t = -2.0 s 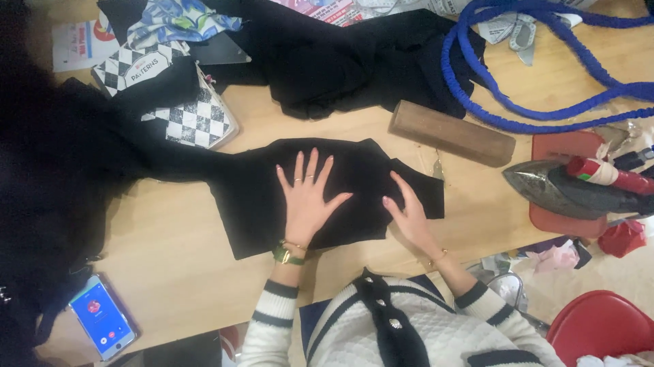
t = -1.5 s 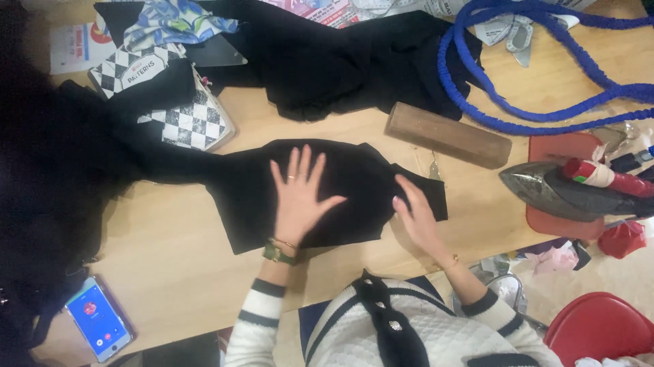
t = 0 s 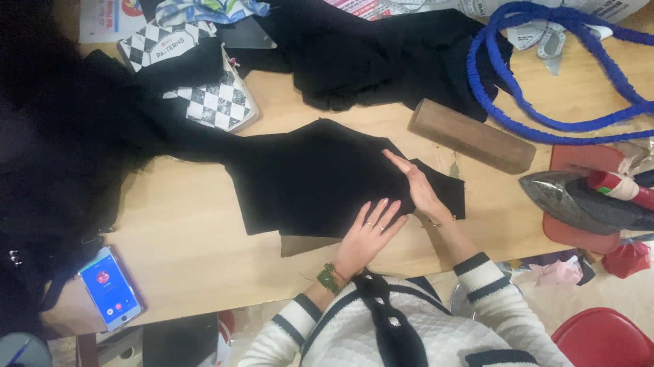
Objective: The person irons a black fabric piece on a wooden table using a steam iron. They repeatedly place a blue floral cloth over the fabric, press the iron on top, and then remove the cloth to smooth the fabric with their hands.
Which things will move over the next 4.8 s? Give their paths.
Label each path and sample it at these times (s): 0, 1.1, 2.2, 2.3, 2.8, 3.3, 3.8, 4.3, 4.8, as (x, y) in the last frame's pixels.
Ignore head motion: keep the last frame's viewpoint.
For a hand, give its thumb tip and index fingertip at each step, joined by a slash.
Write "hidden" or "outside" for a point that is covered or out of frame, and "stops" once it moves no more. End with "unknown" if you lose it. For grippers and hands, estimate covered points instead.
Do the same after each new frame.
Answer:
blue floral cloth: (207, 10) outside (386, 238) (391, 238) (425, 169) (419, 162) (429, 155) (426, 151) (437, 153)
left hand: (392, 231)/(405, 217) (232, 49)/(226, 33) (379, 251)/(386, 232) (365, 254)/(369, 241) (351, 138)/(359, 133) (335, 163)/(344, 159) (391, 194)/(389, 165) (390, 190)/(391, 159) (397, 190)/(386, 155)
right hand: (416, 167)/(384, 152) (436, 177)/(411, 148) (385, 249)/(383, 243) (401, 251)/(396, 249) (510, 177)/(513, 177) (455, 235)/(454, 225) (381, 195)/(385, 164) (398, 185)/(394, 159) (471, 213)/(487, 186)

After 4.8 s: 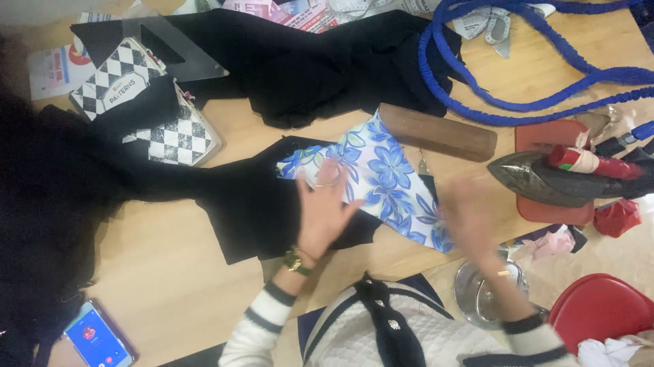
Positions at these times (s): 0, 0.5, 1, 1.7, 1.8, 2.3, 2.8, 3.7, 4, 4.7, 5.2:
blue floral cloth: (372, 175) (353, 187) stops
steam iron with red handle and blue hose: (558, 175) (556, 177) (444, 204) (358, 171) (368, 171) (432, 205) (335, 167) (413, 188) (350, 172) (440, 220) (369, 172)
left hand: (366, 199)/(350, 166) (380, 237)/(377, 203) (363, 241)/(366, 213) (362, 239)/(365, 214) (362, 239)/(365, 215) (364, 239)/(366, 216) (319, 225)/(314, 212) (291, 195)/(292, 180) (284, 198)/(284, 182) stops
right hand: (443, 209)/(454, 180) (549, 177)/(568, 149) (448, 186)/(450, 173) (335, 148)/(348, 138) (350, 148)/(362, 137) (424, 178)/(431, 173) (303, 151)/(317, 137) (392, 167)/(403, 162) (324, 152)/(335, 141) (435, 216)/(447, 202) (349, 154)/(370, 152)

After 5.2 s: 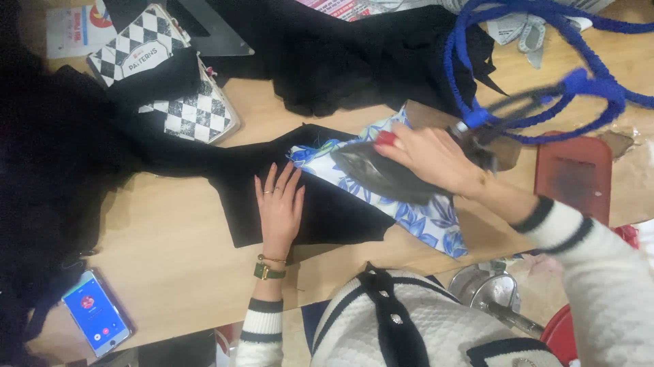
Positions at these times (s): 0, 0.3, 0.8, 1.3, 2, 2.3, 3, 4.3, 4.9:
blue floral cloth: (399, 206) (399, 206) (399, 206) (399, 206) (399, 206) (399, 206) (399, 206) (399, 170) (196, 37)
steam iron with red handle and blue hose: (394, 169) (360, 155) (440, 186) (392, 159) (452, 192) (437, 201) (398, 182) (579, 196) (581, 195)
left hand: (304, 187)/(303, 170) (304, 188)/(302, 171) (305, 188)/(303, 171) (306, 188)/(303, 171) (305, 188)/(302, 171) (304, 187)/(302, 171) (305, 188)/(303, 171) (343, 102)/(343, 102) (264, 129)/(246, 107)
right hand: (377, 148)/(397, 149) (329, 118)/(348, 119) (425, 143)/(440, 155) (371, 112)/(382, 117) (445, 145)/(451, 142) (425, 173)/(439, 174) (386, 172)/(403, 163) (599, 170)/(609, 171) (468, 146)/(480, 114)

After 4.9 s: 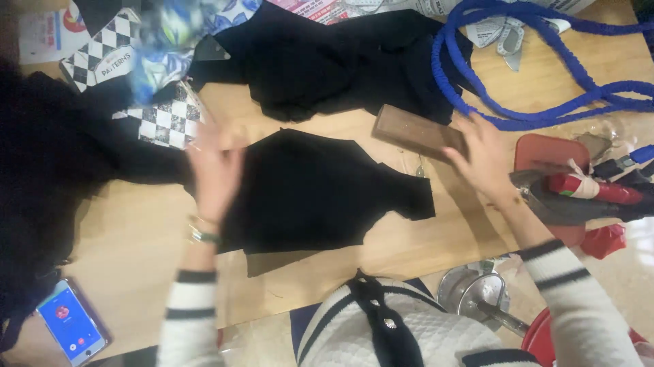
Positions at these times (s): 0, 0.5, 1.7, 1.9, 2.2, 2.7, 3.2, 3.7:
black fabric piece: (309, 192) (309, 192) (309, 192) (309, 192) (306, 195) (295, 198) (301, 192) (302, 190)
wooden block: (427, 136) (434, 141) (407, 151) (468, 115) (495, 101) (488, 111) stops
left hand: (235, 136)/(216, 113) (260, 179)/(249, 160) (255, 178)/(244, 160) (250, 180)/(247, 174) (242, 185)/(241, 190) (219, 206)/(211, 201) (252, 147)/(240, 140) (219, 156)/(223, 157)
right hand: (444, 150)/(454, 118) (412, 154)/(416, 114) (386, 147)/(407, 116) (454, 108)/(489, 81) (473, 95)/(511, 65) (433, 111)/(446, 87) (335, 146)/(328, 134) (348, 163)/(343, 143)

